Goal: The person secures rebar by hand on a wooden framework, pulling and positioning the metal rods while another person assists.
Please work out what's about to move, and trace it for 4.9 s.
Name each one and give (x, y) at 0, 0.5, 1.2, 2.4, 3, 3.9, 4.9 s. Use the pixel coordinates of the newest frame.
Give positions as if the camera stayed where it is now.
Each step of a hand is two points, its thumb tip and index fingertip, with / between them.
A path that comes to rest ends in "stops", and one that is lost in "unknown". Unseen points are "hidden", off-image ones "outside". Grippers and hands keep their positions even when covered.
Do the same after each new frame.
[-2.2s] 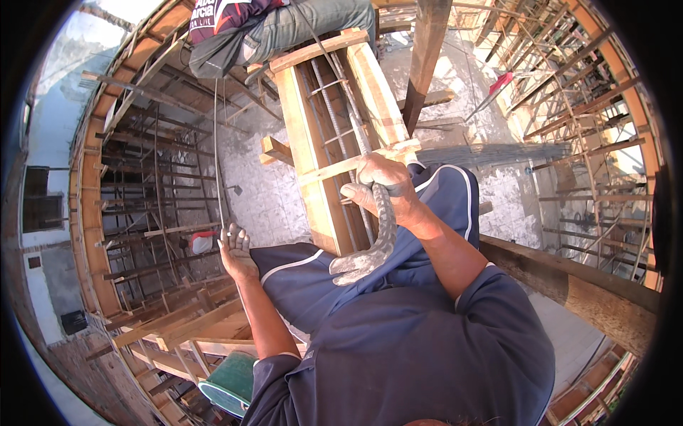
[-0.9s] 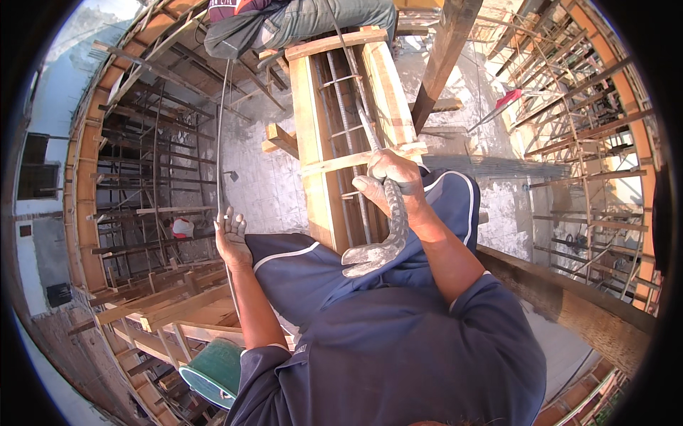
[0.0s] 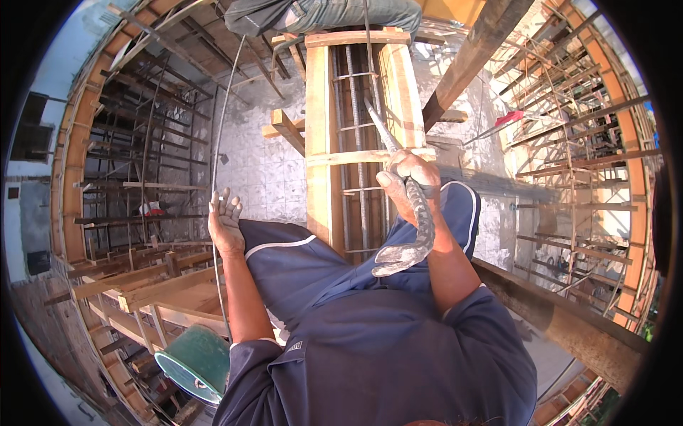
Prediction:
ribbed steel claw crowbar: (412, 190) (408, 188) (407, 184) (370, 137) (409, 180) (407, 186) (415, 184)
long thin rebar rod: (218, 147) (219, 142) (205, 171) (205, 171) (223, 136) (219, 142) (218, 145)
left hand: (209, 205)/(218, 190) (216, 205)/(218, 190) (260, 228)/(270, 106) outside/(582, 121) (229, 180)/(225, 181) (206, 192)/(212, 188) (205, 192)/(211, 187)
right hand: (377, 177)/(399, 179) (373, 177)/(396, 180) (379, 171)/(401, 177) (396, 166)/(407, 169) (380, 170)/(400, 177) stops

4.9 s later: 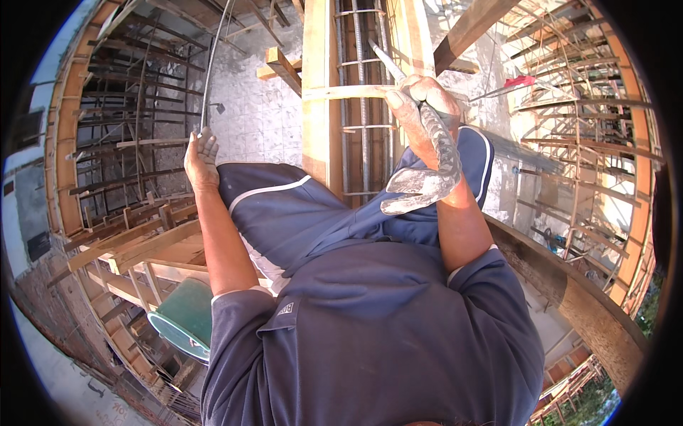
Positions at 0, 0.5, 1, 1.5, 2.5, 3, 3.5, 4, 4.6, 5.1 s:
ribbed steel claw crowbar: (429, 115) (430, 117) (430, 117) (431, 116) (421, 119) (425, 121) (404, 120) (419, 114) (426, 110) (426, 110)
left hand: (192, 135)/(200, 130) (192, 135)/(198, 131) (193, 136)/(198, 130) (192, 135)/(198, 130) (195, 135)/(200, 129) (195, 135)/(200, 129) (197, 133)/(203, 127) (196, 136)/(200, 131) (229, 127)/(219, 121) (212, 129)/(210, 125)
right hand: (384, 95)/(411, 105) (386, 95)/(410, 104) (385, 95)/(411, 105) (387, 95)/(410, 103) (380, 100)/(404, 105) (380, 102)/(406, 109) (373, 190)/(400, 167) (380, 196)/(416, 172) (369, 192)/(398, 167) (370, 190)/(396, 164)

